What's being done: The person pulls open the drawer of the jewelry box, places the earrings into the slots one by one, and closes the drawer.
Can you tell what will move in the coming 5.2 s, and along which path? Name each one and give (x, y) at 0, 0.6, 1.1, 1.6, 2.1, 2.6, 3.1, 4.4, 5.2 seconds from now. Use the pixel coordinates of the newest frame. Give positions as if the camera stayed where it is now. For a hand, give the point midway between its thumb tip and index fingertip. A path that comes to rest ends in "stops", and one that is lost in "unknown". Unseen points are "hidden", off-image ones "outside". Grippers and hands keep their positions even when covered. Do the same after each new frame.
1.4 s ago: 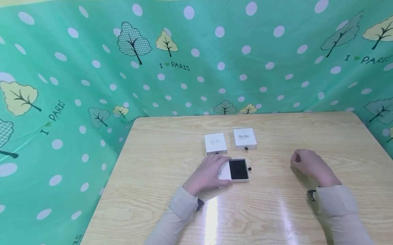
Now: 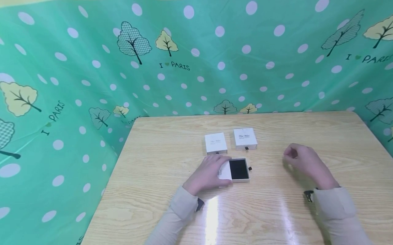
right hand: (284, 158) (272, 157) (258, 158) (244, 160) (236, 165) (233, 168) (234, 167) (235, 166) (241, 163)

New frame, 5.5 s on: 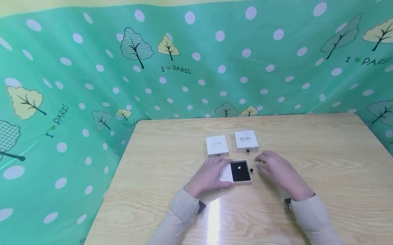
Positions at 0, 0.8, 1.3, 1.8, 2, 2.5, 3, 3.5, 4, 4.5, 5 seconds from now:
small silver star earring: (299, 171) hidden hidden hidden hidden hidden hidden hidden hidden hidden (255, 169)
right hand: (256, 165) (285, 170) (297, 175) (300, 177) (299, 176) (297, 175) (290, 175) (285, 171) (278, 168) (267, 168) (256, 169)

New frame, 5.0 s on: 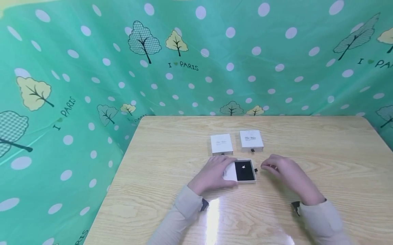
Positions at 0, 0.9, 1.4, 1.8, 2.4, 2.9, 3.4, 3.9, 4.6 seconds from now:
small silver star earring: (261, 169) (246, 170) hidden hidden hidden hidden hidden hidden hidden
right hand: (261, 169) (245, 172) (242, 174) (242, 176) stops

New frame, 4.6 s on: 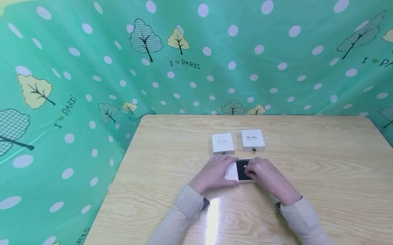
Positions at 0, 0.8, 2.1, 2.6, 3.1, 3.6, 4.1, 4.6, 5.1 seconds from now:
right hand: (246, 176) (256, 166) (250, 168) (248, 168) (246, 167) (241, 168) (237, 168) stops

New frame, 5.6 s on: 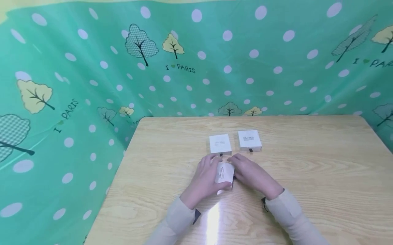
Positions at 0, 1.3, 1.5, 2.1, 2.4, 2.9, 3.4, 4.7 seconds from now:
white jewelry box with sliding drawer: (224, 174) (223, 174) (222, 174) (217, 172) (212, 170) (203, 166) (195, 159) (192, 151)
left hand: (225, 172) (220, 177) (219, 177) (214, 174) (210, 172) (200, 168) (191, 160) (190, 151)
right hand: (228, 167) (229, 173) (228, 174) (221, 171) (215, 170) (207, 168) (200, 159) (196, 154)

